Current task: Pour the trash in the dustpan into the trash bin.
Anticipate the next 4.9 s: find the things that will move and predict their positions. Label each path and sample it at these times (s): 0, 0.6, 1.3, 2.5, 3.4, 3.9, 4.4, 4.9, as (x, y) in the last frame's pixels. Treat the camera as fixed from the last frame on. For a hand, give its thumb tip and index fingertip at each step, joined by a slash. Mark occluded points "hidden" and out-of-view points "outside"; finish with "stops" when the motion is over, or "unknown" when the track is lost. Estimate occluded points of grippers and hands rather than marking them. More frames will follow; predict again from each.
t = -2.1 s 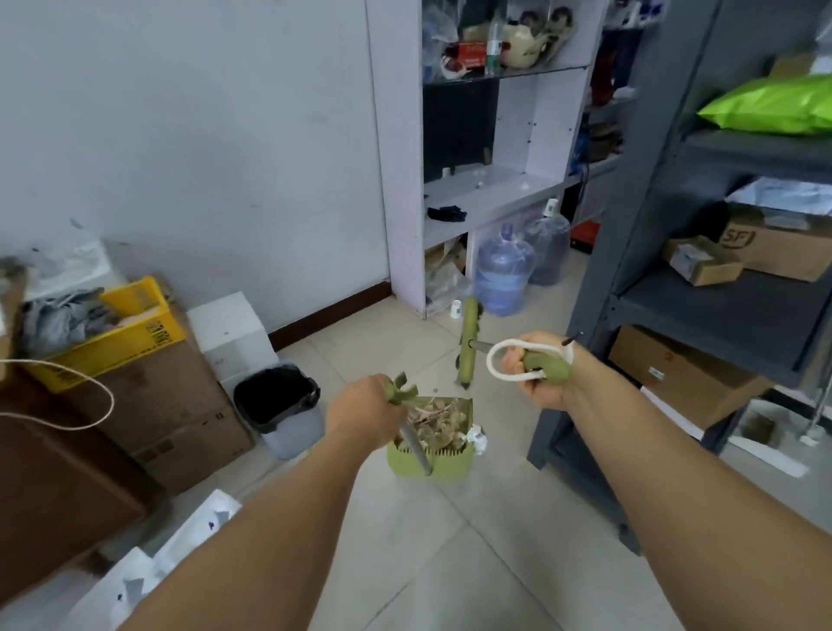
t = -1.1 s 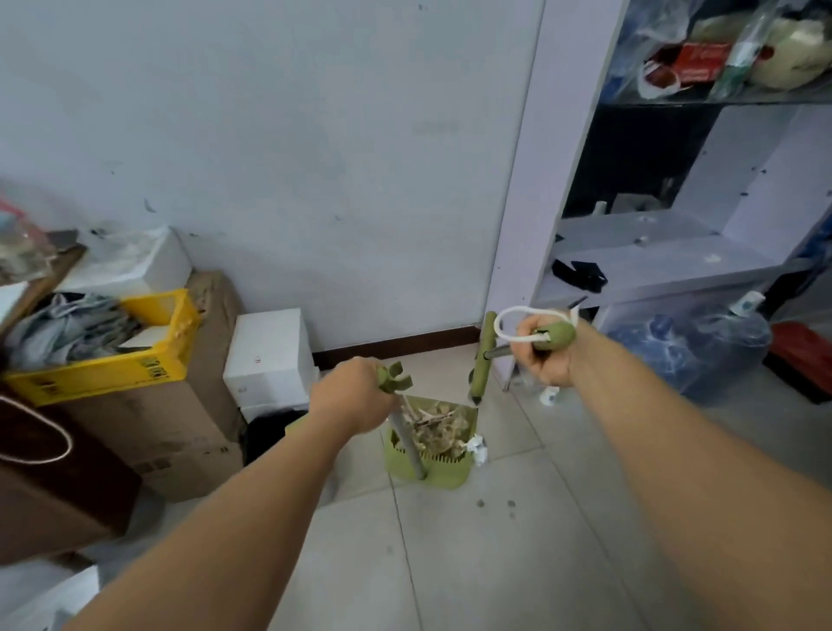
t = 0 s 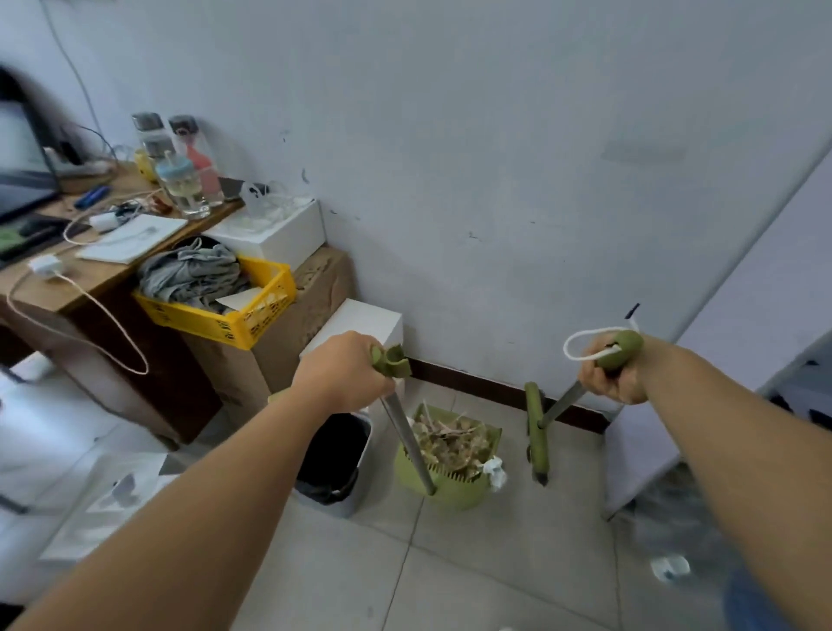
green broom with metal handle: (563, 403) (575, 400) (621, 449) (571, 392) (564, 396) (554, 400) (560, 400) (565, 402)
green long-handled dustpan: (445, 479) (538, 461) (622, 546) (456, 422) (449, 440) (455, 442) (459, 420) (452, 407)
pile of paper trash: (452, 442) (526, 426) (589, 497) (469, 395) (463, 413) (473, 419) (478, 403) (473, 395)
left hand: (394, 384)/(380, 382) (453, 393)/(445, 388) (532, 459)/(515, 467) (525, 438)/(519, 442) (533, 461)/(530, 471) (549, 487)/(546, 496) (552, 487)/(544, 494) (532, 486)/(516, 477)
right hand: (590, 361)/(596, 368) (576, 354)/(586, 360) (607, 400)/(623, 406) (569, 367)/(577, 355) (567, 371)/(567, 357) (546, 370)/(558, 362) (553, 366)/(569, 356) (561, 372)/(571, 363)

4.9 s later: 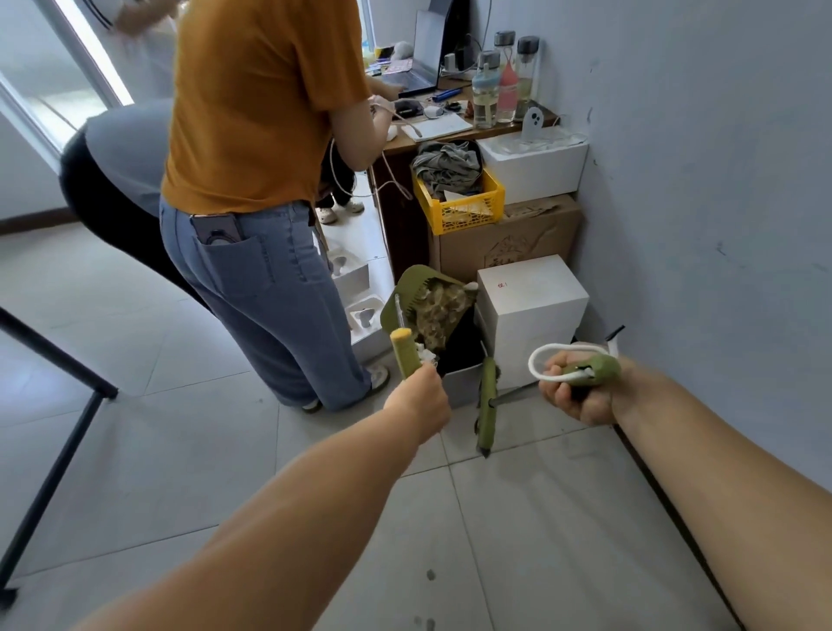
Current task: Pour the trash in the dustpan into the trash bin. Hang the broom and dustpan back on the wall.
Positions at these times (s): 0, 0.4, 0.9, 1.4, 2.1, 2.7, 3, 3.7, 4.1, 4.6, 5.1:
green broom with metal handle: (515, 393) (514, 389) (520, 382) (516, 381) (522, 378) (581, 345) (655, 335) (802, 210) (826, 132) (802, 170) (650, 275)
green long-handled dustpan: (417, 306) (415, 311) (417, 300) (416, 299) (439, 352) (451, 372) (508, 431) (684, 481) (673, 397) (634, 355) (559, 400)
pile of paper trash: (441, 314) (436, 322) (451, 335) (455, 356) stops
left hand: (421, 408)/(425, 398) (413, 402)/(416, 390) (417, 399)/(421, 382) (409, 395)/(415, 377) (418, 328)/(416, 328) (478, 236)/(476, 205) (548, 240)/(542, 207) (710, 261)/(707, 229) outside/(763, 176) outside/(752, 199) (617, 297)/(593, 279)
right hand: (546, 375)/(551, 368) (542, 369)/(548, 363) (549, 360)/(553, 358) (543, 356)/(548, 354) (547, 327)/(554, 330) (604, 257)/(601, 288) (681, 179)/(652, 238) outside outside outside (697, 188)/(673, 204)

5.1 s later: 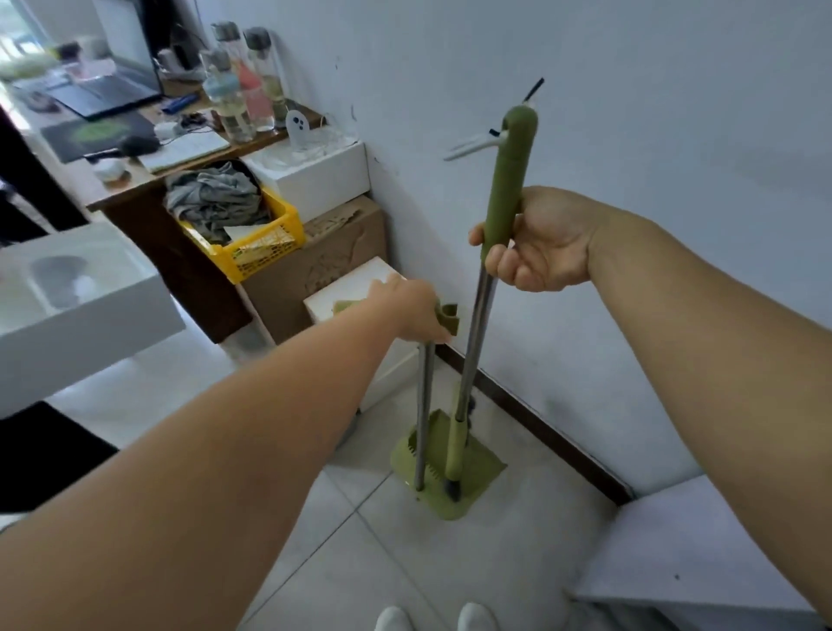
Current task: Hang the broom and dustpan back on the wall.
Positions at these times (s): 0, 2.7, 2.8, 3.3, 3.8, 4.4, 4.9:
green broom with metal handle: (480, 319) (433, 403) (429, 409) (402, 492) (411, 485) (418, 497) (413, 466)
green long-handled dustpan: (442, 466) (369, 518) (350, 539) (224, 623) (244, 484) (252, 416) (264, 490)
small paper scrap: hidden (357, 502) (339, 514) (248, 518) (261, 414) hidden hidden
left hand: (454, 331)/(424, 317) (291, 448)/(264, 453) (268, 460)/(238, 466) (95, 551)/(45, 548) (222, 436)/(206, 434) (264, 493)/(260, 491) (207, 453)/(204, 447)
right hand: (488, 217)/(474, 241) (418, 360)/(428, 368) (414, 369)/(417, 371) (380, 433)/(382, 433) (378, 403)/(382, 415) (397, 430)/(398, 427) (390, 385)/(400, 418)

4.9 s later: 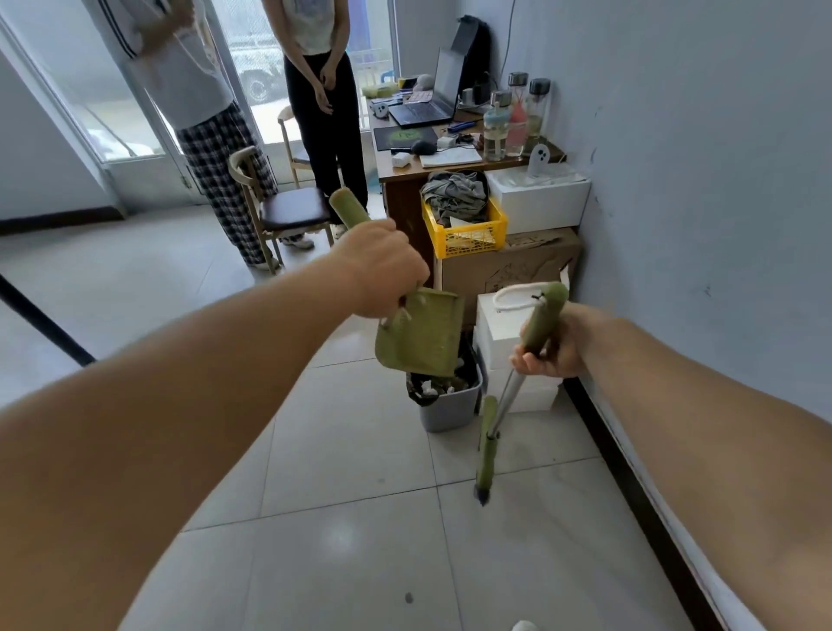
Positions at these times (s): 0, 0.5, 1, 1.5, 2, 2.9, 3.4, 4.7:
green broom with metal handle: (510, 393) (587, 297) (677, 223) (751, 173) (789, 178) outside outside outside
green long-handled dustpan: (420, 333) (474, 371) (591, 376) (643, 329) (638, 289) (679, 306) (798, 227) outside
left hand: (406, 294)/(405, 291) (504, 192)/(511, 159) (616, 208)/(622, 187) (787, 178)/(727, 170) outside/(784, 143) outside outside outside
right hand: (520, 332)/(517, 351) (627, 154)/(594, 206) (713, 73)/(690, 139) (806, 63)/(788, 81) (746, 174)/(752, 169) (819, 198)/outside outside outside

